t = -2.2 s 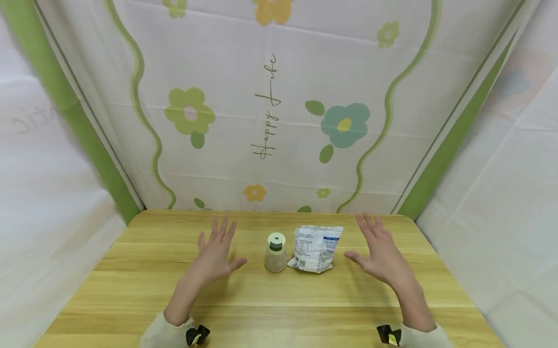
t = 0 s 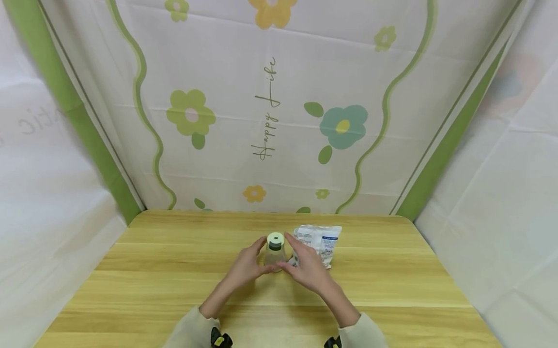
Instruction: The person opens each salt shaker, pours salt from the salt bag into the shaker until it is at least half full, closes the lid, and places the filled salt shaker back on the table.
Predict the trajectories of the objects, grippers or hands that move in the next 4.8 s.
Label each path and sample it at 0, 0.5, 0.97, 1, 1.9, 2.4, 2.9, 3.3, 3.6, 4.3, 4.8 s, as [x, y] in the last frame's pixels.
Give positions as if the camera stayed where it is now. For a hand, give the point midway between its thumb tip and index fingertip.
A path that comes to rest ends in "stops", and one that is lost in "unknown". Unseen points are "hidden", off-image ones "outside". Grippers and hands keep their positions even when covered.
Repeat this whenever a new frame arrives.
right hand: [281, 250] [275, 245] [272, 243] [272, 243] [269, 244] stops

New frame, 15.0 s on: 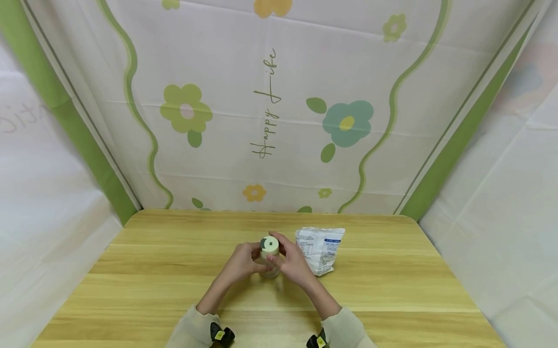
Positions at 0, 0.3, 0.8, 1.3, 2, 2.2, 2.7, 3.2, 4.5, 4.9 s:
cream and green shaker lid: [269, 246] [270, 247] [270, 246] [270, 246] [270, 246] [270, 245] [270, 243] [271, 243] [281, 272] [284, 281]
right hand: [266, 247] [265, 250] [266, 248] [266, 246] [266, 247] [266, 247] [269, 244] [270, 243] [278, 276] [282, 284]

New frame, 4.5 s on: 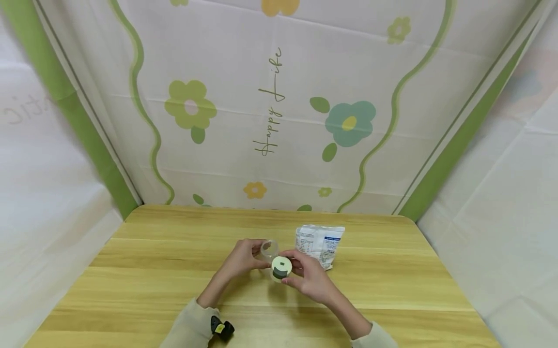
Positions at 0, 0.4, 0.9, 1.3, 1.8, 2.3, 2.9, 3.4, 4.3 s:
cream and green shaker lid: [282, 268] [285, 277] [289, 286] [290, 293] stops
right hand: [279, 272] [282, 280] [286, 291] [288, 298] [288, 302] [289, 298] [309, 282] [327, 280] [330, 260]

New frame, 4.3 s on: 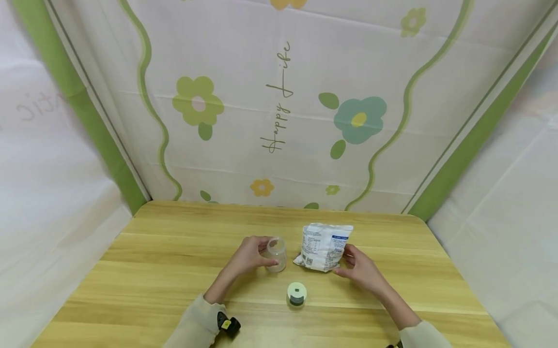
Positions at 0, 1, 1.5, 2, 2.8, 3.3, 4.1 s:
right hand: [337, 259] [325, 257] [322, 256] [322, 253] [322, 254] [320, 252] [316, 252]

